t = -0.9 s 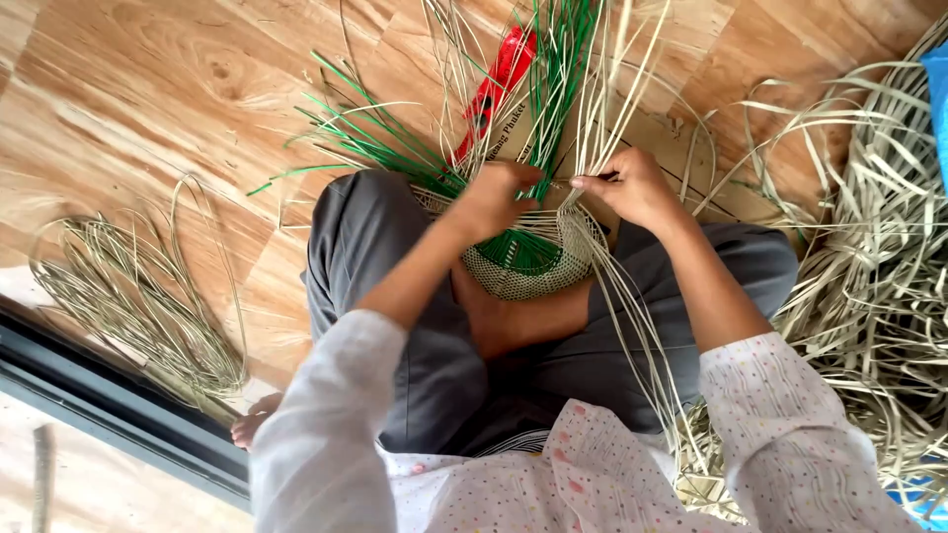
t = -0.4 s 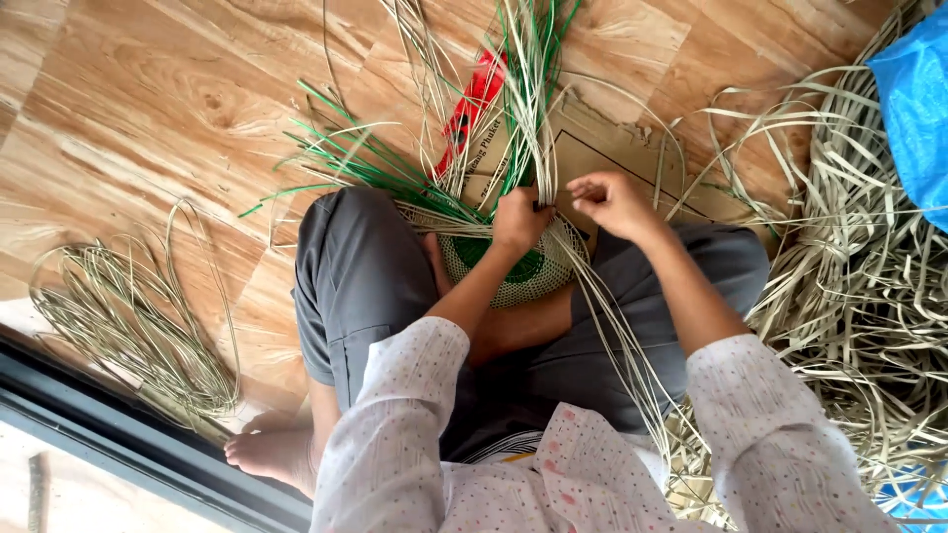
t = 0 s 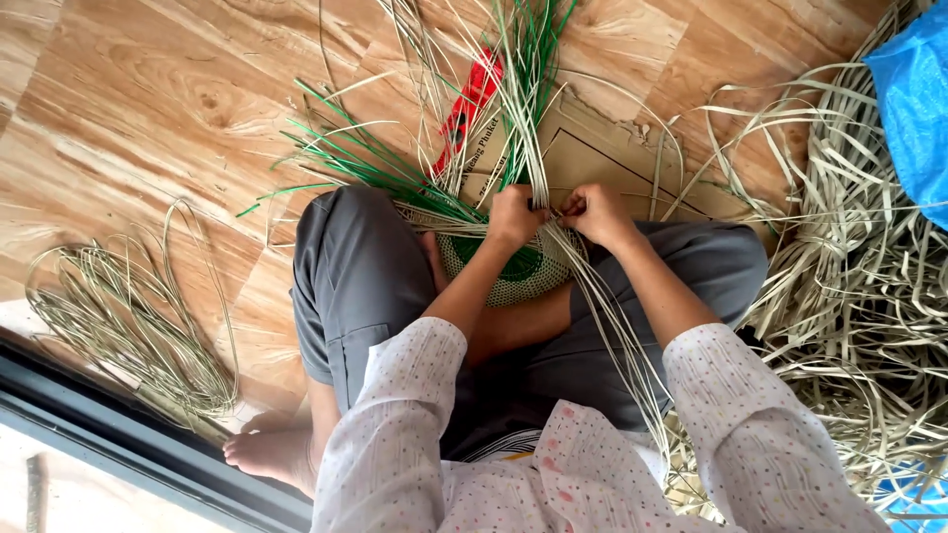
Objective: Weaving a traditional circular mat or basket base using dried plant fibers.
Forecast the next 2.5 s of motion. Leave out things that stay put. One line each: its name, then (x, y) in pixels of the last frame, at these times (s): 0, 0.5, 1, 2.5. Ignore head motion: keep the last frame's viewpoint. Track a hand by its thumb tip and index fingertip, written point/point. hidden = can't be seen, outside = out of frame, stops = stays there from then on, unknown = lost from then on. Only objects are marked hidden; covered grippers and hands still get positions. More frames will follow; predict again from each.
left hand: (546, 211)/(540, 200) (542, 208)/(535, 198) (546, 198)/(541, 209) (549, 191)/(536, 206)
right hand: (552, 224)/(562, 210) (560, 211)/(561, 203) (561, 208)/(568, 206) (562, 202)/(565, 203)

